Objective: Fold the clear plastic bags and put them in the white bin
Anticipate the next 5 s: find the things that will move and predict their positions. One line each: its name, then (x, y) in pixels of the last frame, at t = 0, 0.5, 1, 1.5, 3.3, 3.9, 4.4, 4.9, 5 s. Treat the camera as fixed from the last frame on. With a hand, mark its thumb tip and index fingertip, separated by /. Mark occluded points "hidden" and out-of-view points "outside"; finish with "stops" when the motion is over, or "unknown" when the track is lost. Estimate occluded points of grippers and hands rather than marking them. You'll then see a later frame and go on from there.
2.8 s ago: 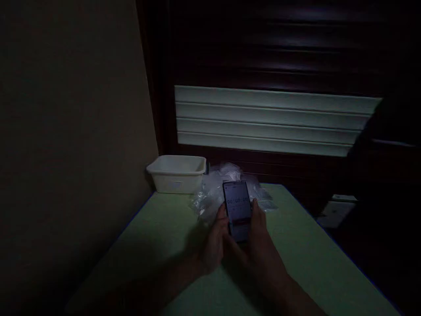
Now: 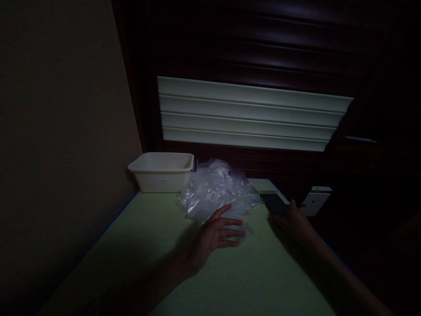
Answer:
clear plastic bag: hidden hidden (229, 221) (231, 219) hidden (216, 234) (225, 245) (231, 226) (230, 226)
left hand: (225, 217)/(231, 207) (223, 214)/(230, 206) (218, 205)/(222, 207) (219, 211)/(223, 211) unknown
right hand: (274, 214)/(291, 199) (273, 214)/(287, 203) (249, 199)/(249, 196) (237, 185)/(237, 191) (247, 191)/(245, 190) (240, 221)/(229, 203) (231, 220)/(228, 215) (242, 198)/(243, 206) (243, 198)/(243, 205)

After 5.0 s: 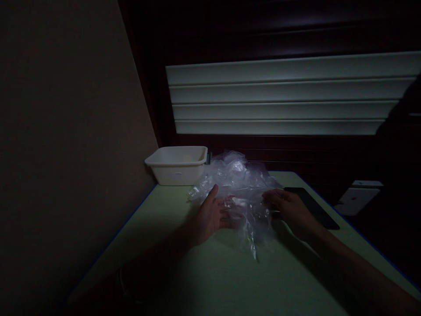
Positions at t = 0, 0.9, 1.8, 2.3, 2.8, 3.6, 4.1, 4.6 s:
clear plastic bag: (249, 224) (242, 231) (239, 238) (227, 243) (226, 242) (230, 238) (233, 252) (238, 251)
left hand: (216, 185)/(237, 199) (235, 202)/(232, 202) (228, 198)/(225, 206) (222, 196)/(219, 203) (224, 198)/(223, 203) (226, 200)/(222, 208) (228, 213)/(224, 220) (228, 212)/(222, 214)
right hand: (263, 193)/(263, 201) (257, 200)/(260, 207) (254, 206)/(253, 192) (254, 217)/(243, 199) (233, 191)/(227, 182) (254, 197)/(237, 182) (256, 186)/(246, 181) (265, 197)/(258, 191)

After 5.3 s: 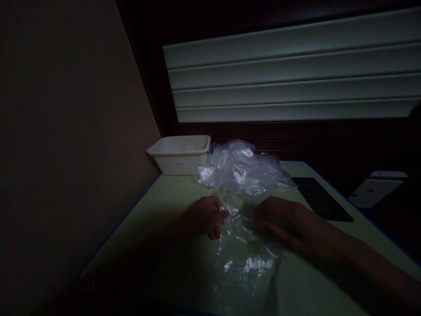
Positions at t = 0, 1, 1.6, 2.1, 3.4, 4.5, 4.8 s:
clear plastic bag: (245, 255) (248, 249) (251, 242) stops
left hand: (231, 212)/(222, 212) (249, 261)/(249, 248) (263, 300)/(259, 290) (286, 306)/(271, 293) (286, 299)/(280, 283) (287, 304)/(289, 289) (286, 297)/(271, 292)
right hand: (266, 223)/(258, 223) (281, 233)/(267, 232) (285, 235)/(277, 241) (295, 255)/(272, 237) (316, 277)/(288, 271) (299, 268)/(278, 255) (297, 267)/(272, 248)

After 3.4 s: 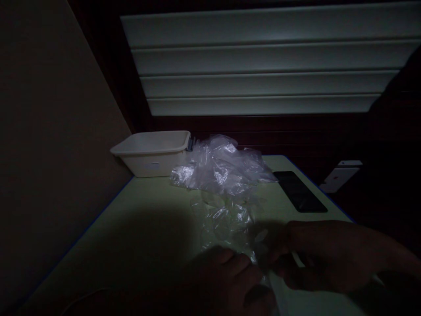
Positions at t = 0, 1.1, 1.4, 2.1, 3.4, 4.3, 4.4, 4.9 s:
left hand: (268, 306)/(263, 289) (270, 313)/(272, 295) (268, 307)/(253, 302) outside/(258, 302) outside/(239, 309) outside/(263, 313) outside/(262, 311) outside
right hand: (297, 281)/(270, 277) (281, 276)/(260, 261) (280, 273)/(254, 253) (278, 274)/(253, 252) (276, 270)/(251, 247) (256, 244)/(249, 226) (253, 247)/(239, 224) (246, 218)/(240, 212)

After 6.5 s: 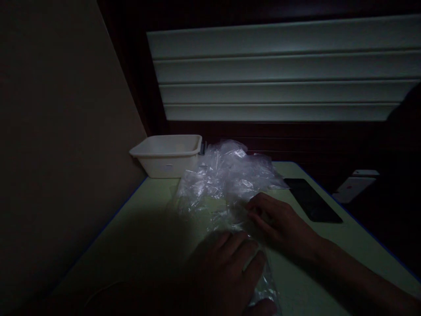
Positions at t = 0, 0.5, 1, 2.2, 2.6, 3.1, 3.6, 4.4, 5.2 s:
clear plastic bag: (240, 246) (233, 244) (233, 240) (244, 243) (245, 245) (245, 245) (246, 250) stops
left hand: (276, 313)/(266, 259) (273, 309)/(258, 256) (273, 308)/(263, 253) (270, 273)/(264, 250) (271, 270)/(266, 249) (269, 271)/(263, 244) (270, 260)/(264, 224) (249, 248)/(254, 233) (259, 271)/(262, 236)
right hand: (253, 214)/(247, 214) (228, 220)/(231, 214) (248, 203)/(251, 211) (266, 193)/(264, 196) (264, 194)/(262, 196) (265, 195)/(263, 198) (264, 205)/(260, 207) (267, 234)/(261, 237) (268, 225)/(262, 224)

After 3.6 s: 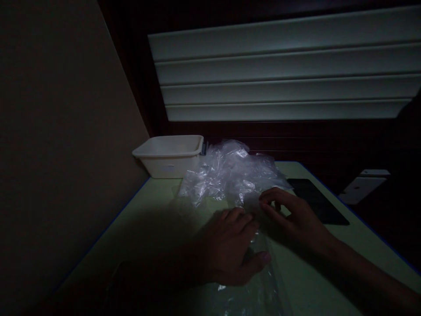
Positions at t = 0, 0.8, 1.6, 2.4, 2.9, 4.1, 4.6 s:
left hand: (271, 262)/(265, 225) (249, 250)/(255, 234) (259, 273)/(263, 237) (262, 281)/(263, 239) (262, 286)/(263, 238) (236, 198)/(229, 188) (240, 196)/(236, 181)
right hand: (265, 206)/(261, 208) (268, 235)/(262, 238) (270, 227)/(263, 225) (264, 216)/(258, 215) (266, 223)/(258, 220) (264, 234)/(256, 238) (263, 233)/(247, 224)

